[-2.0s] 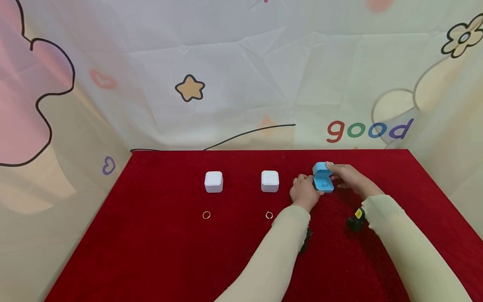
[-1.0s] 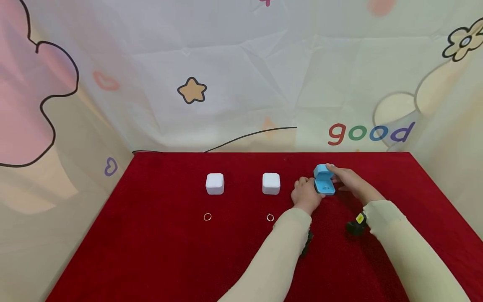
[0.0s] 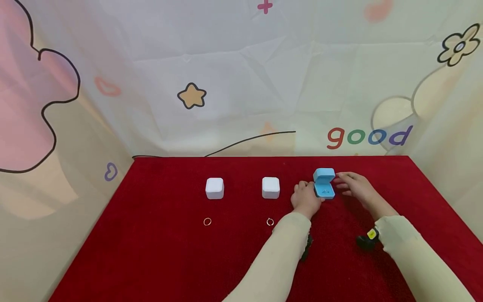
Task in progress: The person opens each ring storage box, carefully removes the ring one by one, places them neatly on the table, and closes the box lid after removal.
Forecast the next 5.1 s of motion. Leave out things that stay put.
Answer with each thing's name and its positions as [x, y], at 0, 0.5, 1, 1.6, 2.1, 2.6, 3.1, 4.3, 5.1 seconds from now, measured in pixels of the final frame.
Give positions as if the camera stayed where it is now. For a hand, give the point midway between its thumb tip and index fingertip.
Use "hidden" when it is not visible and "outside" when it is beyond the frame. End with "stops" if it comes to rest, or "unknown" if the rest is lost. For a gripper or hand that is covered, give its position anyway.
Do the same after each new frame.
right hand: [334, 172] [332, 179] [327, 184] [325, 187] stops

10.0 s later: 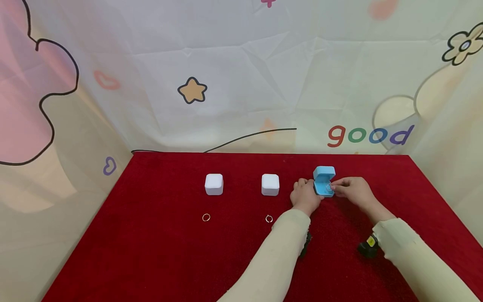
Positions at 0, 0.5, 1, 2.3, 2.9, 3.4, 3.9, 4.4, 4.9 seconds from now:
thin silver ring: [328, 188] [330, 191] [330, 195] [330, 207] [331, 212] [333, 216] [333, 218] stops
right hand: [327, 184] [328, 187] [327, 192] [328, 205] [330, 209] [332, 212] stops

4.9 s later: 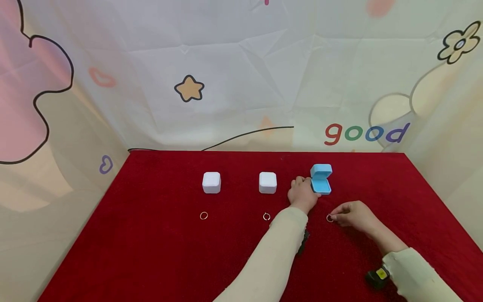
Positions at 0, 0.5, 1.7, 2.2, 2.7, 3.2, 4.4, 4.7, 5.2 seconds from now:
right hand: [328, 213] [328, 214] [328, 214] [327, 214] [327, 214] [327, 212] [333, 181] [332, 176] [329, 170]

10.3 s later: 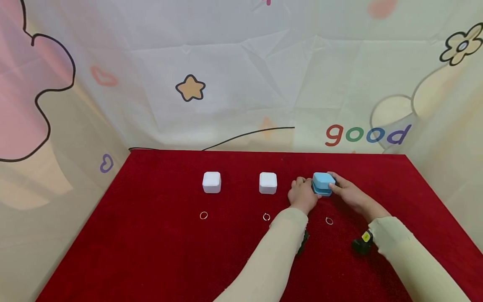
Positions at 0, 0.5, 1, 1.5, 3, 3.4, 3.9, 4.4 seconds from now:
left hand: [313, 186] [313, 186] [313, 186] [314, 186] [312, 189] [301, 188] [232, 141] unknown
right hand: [324, 176] [322, 178] [321, 180] [321, 181] [325, 181] [340, 166] [339, 136] unknown

